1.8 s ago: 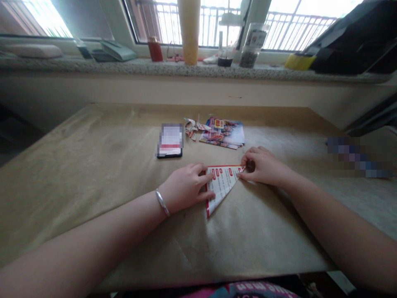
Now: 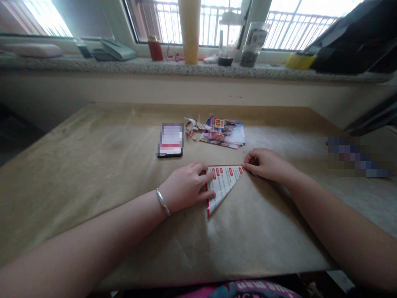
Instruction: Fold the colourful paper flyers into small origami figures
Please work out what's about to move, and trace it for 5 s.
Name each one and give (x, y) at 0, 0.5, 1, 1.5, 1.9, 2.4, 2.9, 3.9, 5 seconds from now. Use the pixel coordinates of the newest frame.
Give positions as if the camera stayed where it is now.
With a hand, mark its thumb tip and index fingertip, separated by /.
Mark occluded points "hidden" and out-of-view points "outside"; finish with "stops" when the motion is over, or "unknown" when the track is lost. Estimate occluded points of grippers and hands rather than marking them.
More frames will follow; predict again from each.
colourful square paper flyer with red-bordered white back: (221, 181) (221, 182) (221, 180) (220, 179) (218, 162) stops
left hand: (214, 193)/(214, 178) (214, 194)/(213, 179) (214, 193)/(213, 178) (210, 178)/(213, 170) (205, 164)/(209, 161) (214, 178)/(220, 172) (214, 179)/(219, 175) (208, 178)/(215, 174) (194, 176)/(202, 174)
right hand: (245, 165)/(247, 167) (249, 163)/(249, 166) (241, 173)/(238, 173) (235, 183)/(231, 186) (228, 173)/(226, 173) (225, 171)/(221, 172) (226, 172)/(220, 168) stops

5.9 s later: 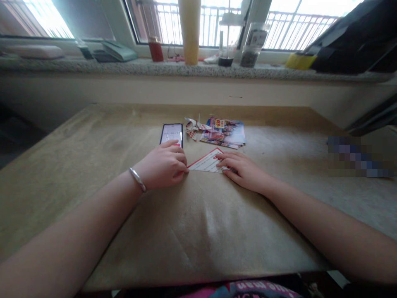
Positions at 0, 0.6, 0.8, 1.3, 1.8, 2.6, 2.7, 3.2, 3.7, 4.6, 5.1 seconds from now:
colourful square paper flyer with red-bordered white back: (215, 163) (215, 163) (215, 163) (213, 161) (213, 162) (214, 162) (214, 163) (214, 163) (216, 164) (215, 164) (211, 176)
left hand: (184, 172)/(188, 175) (180, 172)/(184, 177) (179, 170)/(180, 175) (200, 177)/(209, 173) (198, 177)/(206, 173) (180, 173)/(190, 177) (179, 173)/(189, 177) (174, 172)/(188, 177) (174, 171)/(185, 177) (194, 175)/(199, 167) (197, 176)/(206, 164)
right hand: (225, 172)/(217, 169) (226, 172)/(218, 169) (226, 171)/(218, 169) (220, 171)/(212, 172) (227, 172)/(218, 173) (246, 170)/(232, 176) (247, 170)/(234, 176) (253, 169)/(241, 176) (259, 169)/(248, 178) (236, 171)/(232, 161) (233, 164)/(229, 161)

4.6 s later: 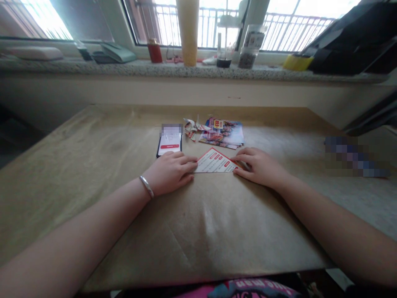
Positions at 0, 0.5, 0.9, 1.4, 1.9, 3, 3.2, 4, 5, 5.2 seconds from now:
colourful square paper flyer with red-bordered white back: (214, 164) (211, 176) (212, 179) (212, 178) (212, 177) (212, 170) (213, 170) (220, 166) stops
left hand: (193, 175)/(199, 167) (197, 177)/(205, 165) (198, 177)/(206, 167) (196, 180)/(207, 168) (200, 183)/(208, 170) (207, 180)/(204, 170) (204, 183)/(197, 181) (201, 182)/(207, 178) stops
right hand: (235, 171)/(231, 162) (233, 164)/(228, 162) (228, 173)/(224, 164) (224, 182)/(215, 157) (224, 197)/(212, 174) (222, 184)/(219, 182) (225, 179)/(223, 180) (235, 166)/(241, 169) (235, 166)/(233, 166) (233, 171)/(219, 169)

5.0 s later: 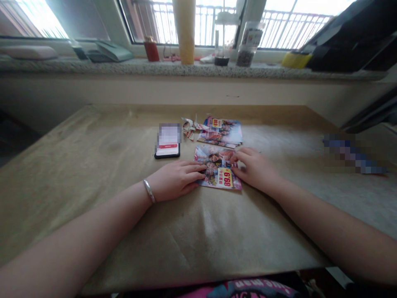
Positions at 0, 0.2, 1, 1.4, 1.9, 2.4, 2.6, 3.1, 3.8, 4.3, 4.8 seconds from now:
colourful square paper flyer with red-bordered white back: (218, 169) (218, 169) (216, 171) (214, 170) (214, 177) (215, 180) (216, 181) (217, 180) (214, 180) stops
left hand: (198, 184)/(206, 178) (199, 184)/(207, 178) (195, 177)/(203, 174) (193, 181)/(205, 175) (197, 184)/(208, 176) (199, 193)/(210, 177) (199, 194)/(212, 179) (198, 186)/(210, 177) (198, 177)/(212, 169) (200, 181)/(210, 176) (197, 178)/(206, 177)
right hand: (233, 167)/(231, 167) (232, 172)/(217, 170) (229, 192)/(216, 176) (231, 187)/(218, 180) (238, 183)/(228, 188) (235, 175)/(228, 177) (235, 173)/(227, 175) (229, 169)/(228, 173) (223, 168)/(222, 168) (220, 173)/(217, 171) (219, 177)/(209, 173)

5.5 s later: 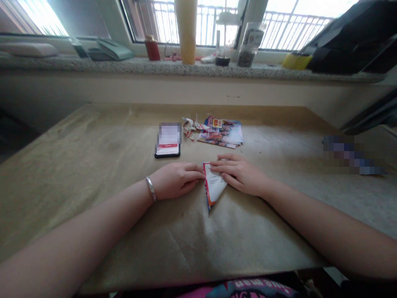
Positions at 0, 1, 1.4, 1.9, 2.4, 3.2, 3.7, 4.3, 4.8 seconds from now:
left hand: (197, 180)/(207, 180) (200, 176)/(207, 173) (201, 176)/(211, 165) (201, 177)/(210, 166) (200, 177)/(211, 170) (204, 182)/(212, 172) (203, 187)/(212, 173) (201, 187)/(215, 175) (201, 188)/(215, 177)
right hand: (223, 175)/(209, 172) (221, 174)/(208, 169) (220, 175)/(207, 167) (220, 175)/(207, 167) (220, 175)/(212, 170) (221, 179)/(218, 178) (223, 179)/(221, 180) (233, 184)/(229, 188) (234, 183)/(230, 186)

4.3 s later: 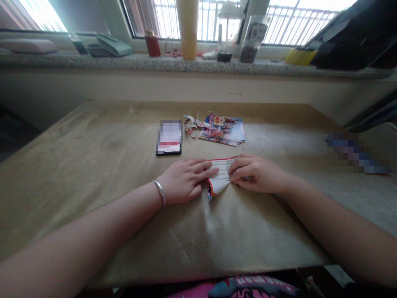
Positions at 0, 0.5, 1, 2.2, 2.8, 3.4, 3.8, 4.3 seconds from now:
colourful square paper flyer with red-bordered white back: (220, 174) (220, 174) (221, 174) (221, 174) (222, 174) (220, 174) (217, 172) (217, 163)
right hand: (237, 181)/(232, 185) (237, 180)/(233, 183) (240, 173)/(235, 176) (246, 162)/(245, 166) (249, 157)/(249, 160) (232, 181)/(226, 181) (229, 180)/(224, 181) (222, 174)/(220, 174)

